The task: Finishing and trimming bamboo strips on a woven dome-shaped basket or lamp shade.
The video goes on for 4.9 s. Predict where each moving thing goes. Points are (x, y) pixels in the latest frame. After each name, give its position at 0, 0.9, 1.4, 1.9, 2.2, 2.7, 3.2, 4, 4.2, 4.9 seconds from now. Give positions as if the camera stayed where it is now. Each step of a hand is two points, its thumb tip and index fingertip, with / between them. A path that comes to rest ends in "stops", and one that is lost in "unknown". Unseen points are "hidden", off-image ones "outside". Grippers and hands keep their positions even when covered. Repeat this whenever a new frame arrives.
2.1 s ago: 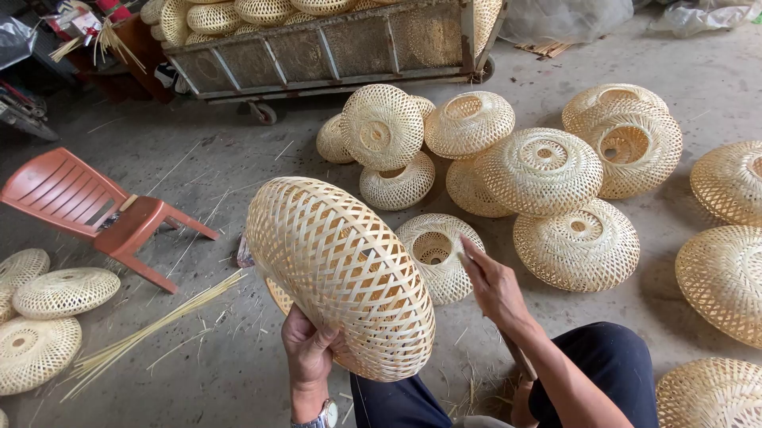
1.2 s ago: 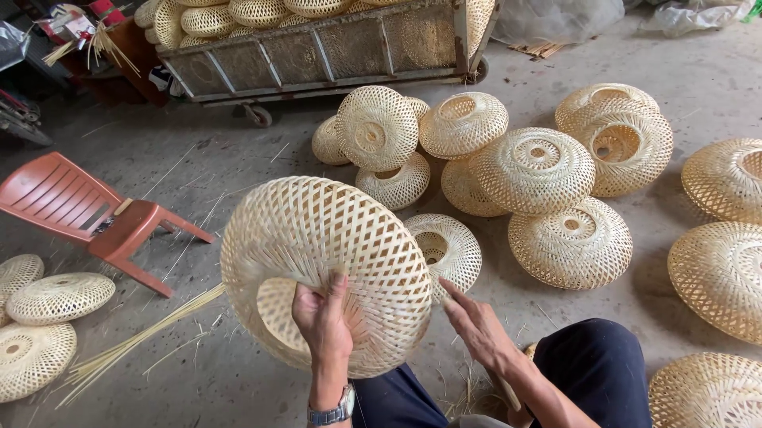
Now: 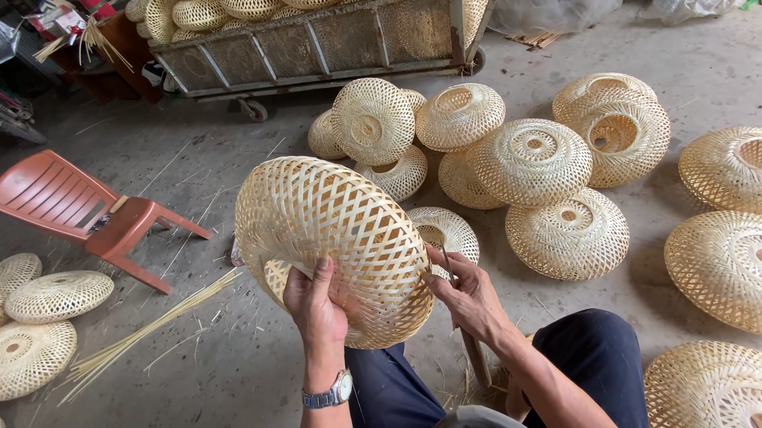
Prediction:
woven bamboo lampshade: (335, 252) (356, 267) (360, 272) (353, 262) (354, 262) (349, 256) (353, 260) (338, 253) (347, 255) (339, 259)
long-handled knife: (467, 327) (477, 268) (476, 274) (452, 271) (447, 273) (461, 270) (452, 271) (464, 273) (461, 271) (467, 273)
left hand: (324, 259)/(318, 245) (352, 256)/(353, 242) (360, 259)/(361, 244) (361, 262)/(356, 249) (360, 263)/(357, 253) (356, 267)/(352, 252) (358, 276)/(353, 260) (385, 291)/(372, 280) (389, 296)/(376, 281) (391, 299)/(377, 285)
right hand: (425, 276)/(427, 249) (435, 285)/(422, 263) (444, 294)/(426, 271) (431, 279)/(428, 251) (431, 281)/(422, 255) (434, 276)/(436, 249) (426, 278)/(421, 254) (435, 269)/(435, 248) (433, 272)/(436, 251) (447, 277)/(459, 221)

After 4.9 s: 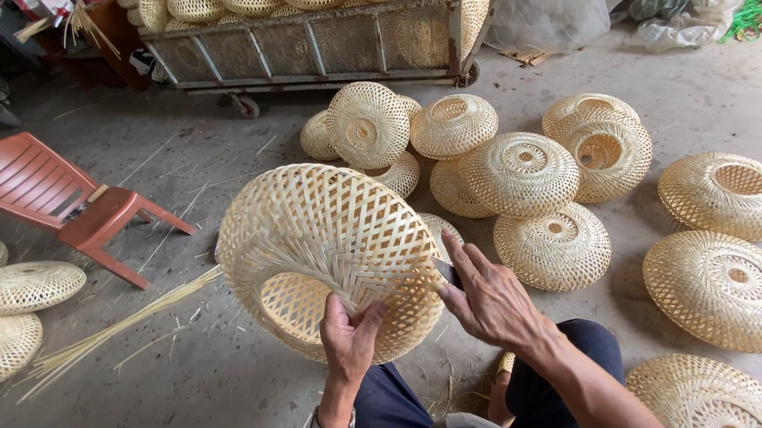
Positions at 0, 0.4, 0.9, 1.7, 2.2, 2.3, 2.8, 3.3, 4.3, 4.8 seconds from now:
woven bamboo lampshade: (330, 263) (303, 268) (311, 273) (332, 266) (332, 262) (332, 262) (328, 264) (326, 266) (329, 268) (323, 269)
long-handled knife: (458, 282) (446, 306) (477, 313) (524, 307) (464, 289) (465, 288) (465, 289) (491, 297) (452, 336) (475, 313)
left hand: (381, 305)/(367, 290) (389, 302)/(370, 302) (388, 302)/(368, 305) (383, 303)/(368, 292) (368, 308)/(355, 285) (367, 310)/(354, 288) (371, 314)/(360, 294) (369, 313)/(357, 295) (390, 310)/(376, 308) (393, 312)/(377, 301)
right hand: (438, 285)/(452, 229) (412, 298)/(417, 241) (417, 297)/(399, 254) (491, 251)/(505, 215) (438, 282)/(442, 234) (434, 278)/(432, 236) (431, 276)/(422, 231) (460, 269)/(452, 234) (401, 331)/(384, 291) (426, 282)/(420, 235)

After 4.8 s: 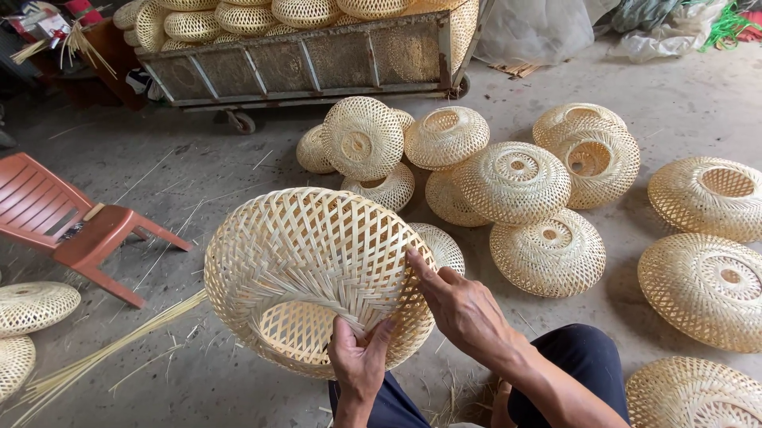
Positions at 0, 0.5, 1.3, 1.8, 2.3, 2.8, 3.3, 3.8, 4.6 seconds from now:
woven bamboo lampshade: (319, 282) (320, 287) (317, 292) (321, 299) (320, 299) (293, 305) (294, 312) (306, 307) (313, 305)
long-handled knife: (470, 321) (479, 296) (484, 322) (488, 323) (500, 317) (457, 332) (442, 324) (472, 293) (496, 266)
left hand: (389, 322)/(373, 312) (392, 328)/(378, 315) (352, 284)/(352, 278) (358, 290)/(356, 278) (341, 286)/(331, 264) (345, 288)/(352, 283) (349, 298)/(342, 276) (346, 305)/(334, 278) (351, 312)/(347, 291)
right hand: (421, 292)/(413, 245) (416, 289)/(437, 210) (422, 305)/(427, 249) (428, 306)/(411, 261) (450, 299)/(440, 268) (412, 310)/(411, 256) (389, 312)/(390, 257) (398, 303)/(381, 246) (407, 278)/(389, 224)

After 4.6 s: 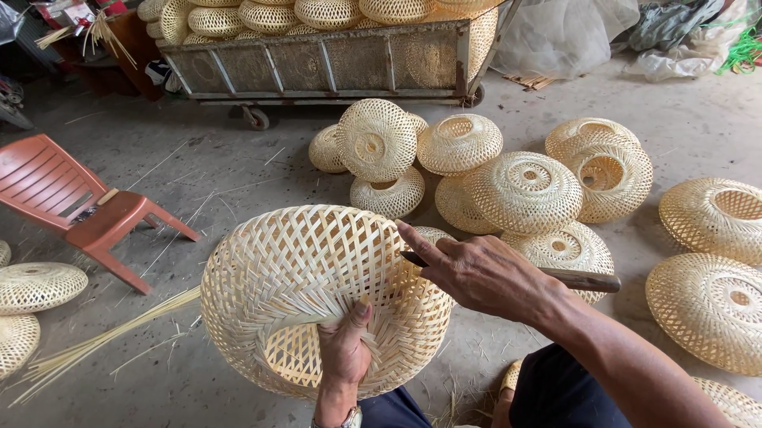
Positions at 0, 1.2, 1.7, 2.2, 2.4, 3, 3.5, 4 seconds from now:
long-handled knife: (512, 271) (534, 276) (513, 285) (509, 281) (499, 289) (504, 283) (529, 274) (490, 281)
left hand: (362, 309)/(359, 287) (336, 312)/(336, 288) (356, 312)/(353, 284) (359, 314)/(356, 291) (357, 313)/(354, 292) (354, 312)/(351, 288) (367, 315)/(363, 289) (360, 313)/(362, 298)
right hand: (421, 278)/(406, 223) (467, 251)/(455, 213) (422, 292)/(408, 235) (423, 281)/(406, 227) (419, 285)/(395, 245) (427, 288)/(402, 243) (430, 287)/(401, 235) (432, 287)/(397, 261)

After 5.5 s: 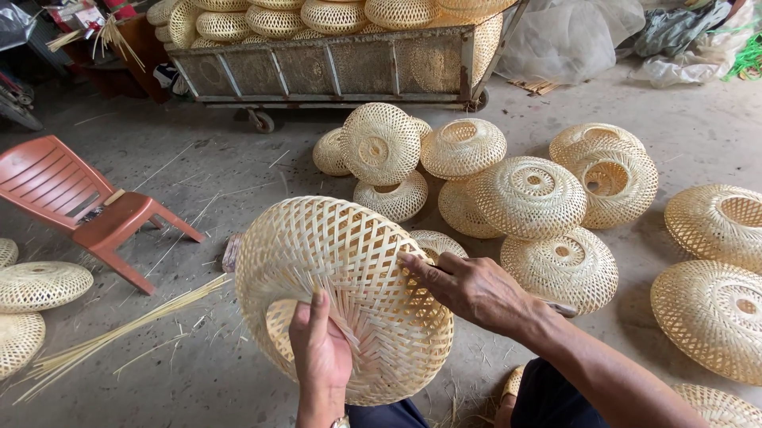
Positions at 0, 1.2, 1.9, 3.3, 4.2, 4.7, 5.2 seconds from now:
woven bamboo lampshade: (344, 298) (325, 254) (290, 247) (365, 252) (352, 249) (355, 254) (361, 246)
long-handled knife: (494, 287) (490, 300) (501, 302) (504, 312) (485, 323) (489, 313) (511, 316)
left hand: (318, 293)/(326, 277) (328, 273)/(317, 254) (335, 282)/(318, 267) (324, 248)/(335, 233) (327, 249)/(328, 232) (327, 251)/(329, 235) (313, 256)/(329, 233)
right hand: (429, 292)/(405, 253) (425, 286)/(417, 228) (425, 288)/(424, 222) (451, 293)/(447, 238) (429, 313)/(432, 246) (433, 295)/(424, 247) (436, 301)/(438, 237)

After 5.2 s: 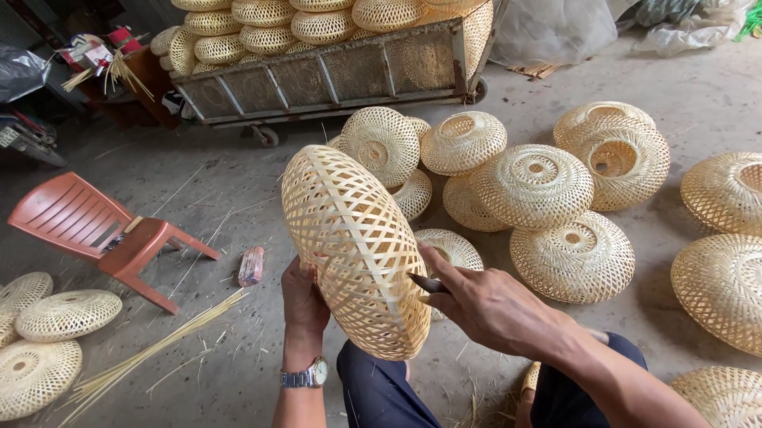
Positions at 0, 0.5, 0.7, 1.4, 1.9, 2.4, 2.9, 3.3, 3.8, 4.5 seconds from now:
woven bamboo lampshade: (356, 252) (357, 251) (355, 248) (353, 249) (350, 247) (339, 250) (335, 250) (337, 253) (324, 253) (336, 264)
long-handled knife: (502, 310) (494, 307) (481, 313) (477, 311) (479, 312) (476, 308) (471, 309) (471, 306) (471, 309) (468, 327)
left hand: (308, 265)/(324, 241) (307, 264)/(326, 241) (309, 265)/(324, 240) (314, 270)/(324, 246) (315, 268)/(323, 244) (321, 277)/(318, 254) (321, 278)/(319, 257) (325, 280)/(322, 260) (330, 283)/(321, 263) (335, 281)/(329, 265)
right hand: (428, 301)/(426, 238) (421, 311)/(409, 241) (416, 310)/(404, 245) (421, 300)/(407, 235) (422, 301)/(410, 234) (423, 286)/(412, 241) (419, 288)/(418, 237) (420, 286)/(416, 234) (420, 291)/(424, 230) (422, 275)/(414, 238)

